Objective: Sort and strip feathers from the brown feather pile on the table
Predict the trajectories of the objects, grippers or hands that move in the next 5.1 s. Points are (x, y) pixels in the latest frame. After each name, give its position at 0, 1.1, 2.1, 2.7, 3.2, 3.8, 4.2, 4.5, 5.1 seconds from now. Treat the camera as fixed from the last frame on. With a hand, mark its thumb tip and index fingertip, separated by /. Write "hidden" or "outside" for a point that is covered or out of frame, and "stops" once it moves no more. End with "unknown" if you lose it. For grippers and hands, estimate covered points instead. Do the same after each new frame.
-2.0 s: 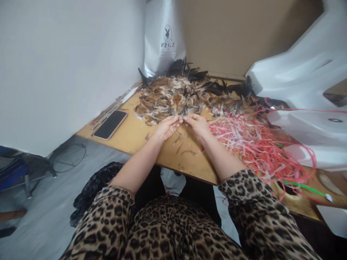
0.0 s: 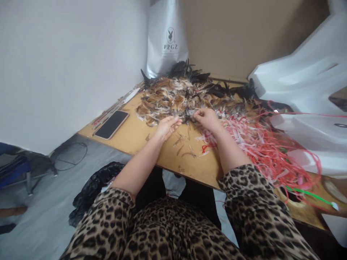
small bunch of brown feathers: (179, 114) (179, 113) (181, 117) (180, 115) (178, 113) (177, 114) (176, 113) (173, 112) (172, 110)
left hand: (178, 118)/(178, 119) (177, 116)/(176, 117) (183, 123)/(184, 124) (183, 121)/(183, 122) (180, 119)/(179, 121) (177, 118)/(177, 119) (177, 117)/(177, 118) (174, 116)/(174, 116) (174, 115)/(174, 116)
right hand: (194, 117)/(194, 118) (190, 111)/(194, 117) (184, 118)/(185, 118) (182, 118)/(184, 119) (192, 110)/(193, 111) (192, 116)/(188, 111) (195, 107)/(195, 107) (189, 116)/(190, 116) (216, 121)/(215, 120)

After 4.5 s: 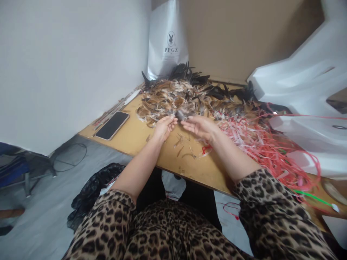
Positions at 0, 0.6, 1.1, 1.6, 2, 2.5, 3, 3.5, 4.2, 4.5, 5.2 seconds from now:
small bunch of brown feathers: (173, 113) (173, 111) (177, 113) (179, 113) (173, 110) (177, 111) (181, 115) (183, 116) (182, 116) (182, 117) (180, 115)
left hand: (174, 117)/(174, 117) (175, 116)/(174, 117) (177, 117)/(177, 118) (182, 120)/(182, 120) (170, 116)/(171, 113) (173, 118)/(175, 115) (183, 121)/(182, 123) (186, 124)/(185, 126) (186, 124)/(185, 126) (186, 125)/(185, 126) (183, 122)/(183, 124)
right hand: (189, 117)/(190, 117) (216, 122)/(215, 122) (210, 118)/(208, 118) (193, 125)/(189, 125) (189, 120)/(190, 119) (181, 118)/(183, 119) (186, 120)/(191, 123) (185, 121)/(190, 124) (183, 120)/(188, 123) (182, 121)/(187, 124) (184, 118)/(185, 118)

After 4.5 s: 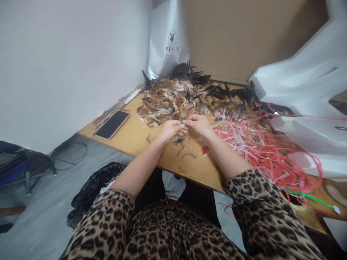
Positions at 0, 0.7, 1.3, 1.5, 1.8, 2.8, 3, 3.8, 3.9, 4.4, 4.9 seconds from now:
small bunch of brown feathers: (182, 117) (181, 115) (182, 116) (181, 116) (181, 116) (183, 117) (183, 116) (184, 103) (183, 106) (183, 109) (185, 113)
left hand: (186, 125)/(186, 127) (184, 122)/(183, 124) (183, 122)/(183, 122) (181, 122)/(182, 121) (181, 123)/(183, 122) (185, 125)/(184, 128) (185, 124)/(185, 126) (183, 107)/(183, 108) (183, 109)/(183, 110) (182, 116)/(183, 116) (185, 120)/(186, 119)
right hand: (183, 121)/(187, 124) (184, 118)/(185, 118) (185, 118)/(186, 119) (184, 119)/(186, 119) (184, 119)/(186, 119) (184, 122)/(186, 123) (185, 120)/(187, 121) (202, 116)/(206, 121) (200, 116)/(204, 121) (205, 114)/(205, 117) (192, 108)/(194, 112)

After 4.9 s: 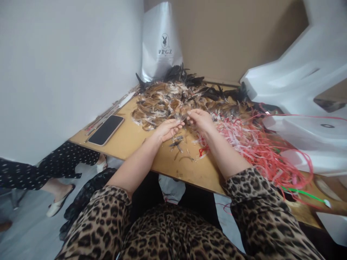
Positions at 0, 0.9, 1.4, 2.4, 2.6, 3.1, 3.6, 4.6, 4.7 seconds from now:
right hand: (187, 111)/(189, 115) (185, 116)/(188, 119) (183, 119)/(183, 118) (183, 118)/(185, 120) (182, 118)/(185, 119) (185, 135)/(185, 133) (189, 131)/(190, 131) (189, 132)/(188, 130) (188, 135)/(187, 133)

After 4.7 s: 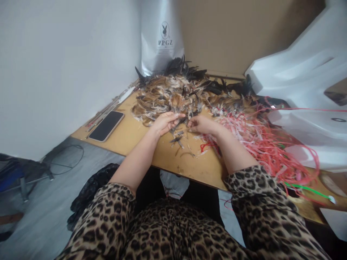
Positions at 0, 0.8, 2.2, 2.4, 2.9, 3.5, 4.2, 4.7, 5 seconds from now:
small bunch of brown feathers: (177, 108) (182, 115) (182, 114) (181, 113) (181, 112) (174, 107) (175, 108) (180, 117) (180, 117)
dark grey-brown feather: (177, 139) (177, 139) (177, 139) (177, 139) (177, 139) (177, 139) (185, 128) (188, 122) (189, 120)
left hand: (179, 116)/(178, 117) (183, 121)/(185, 123) (183, 120)/(183, 121) (183, 120)/(182, 121) (184, 119)/(183, 122) (176, 111)/(175, 113) (178, 115)/(179, 116) (184, 124)/(184, 126) (183, 124)/(184, 124)
right hand: (189, 131)/(188, 128) (190, 114)/(194, 116) (184, 112)/(189, 115) (184, 113)/(187, 116) (182, 114)/(187, 117) (184, 137)/(182, 136) (192, 130)/(193, 131) (196, 126)/(197, 126) (195, 123)/(196, 122)

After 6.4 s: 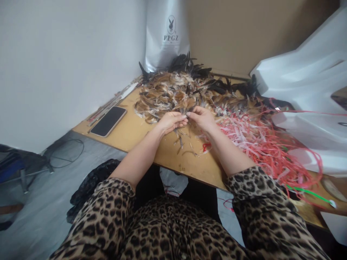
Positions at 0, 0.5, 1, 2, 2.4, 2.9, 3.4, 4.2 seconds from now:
small bunch of brown feathers: (184, 110) (177, 105) (177, 104) (182, 109) stops
left hand: (186, 117)/(186, 118) (179, 109)/(179, 111) (178, 108)/(178, 109) (183, 116)/(185, 115) (183, 115)/(184, 116) (183, 115)/(184, 115) (183, 117)/(185, 116) (186, 116)/(184, 117)
right hand: (186, 112)/(192, 116) (183, 133)/(185, 134) (180, 133)/(179, 135) (188, 112)/(189, 112) (189, 111)/(191, 113) (192, 108)/(194, 111) (187, 111)/(189, 112) (187, 112)/(189, 113)

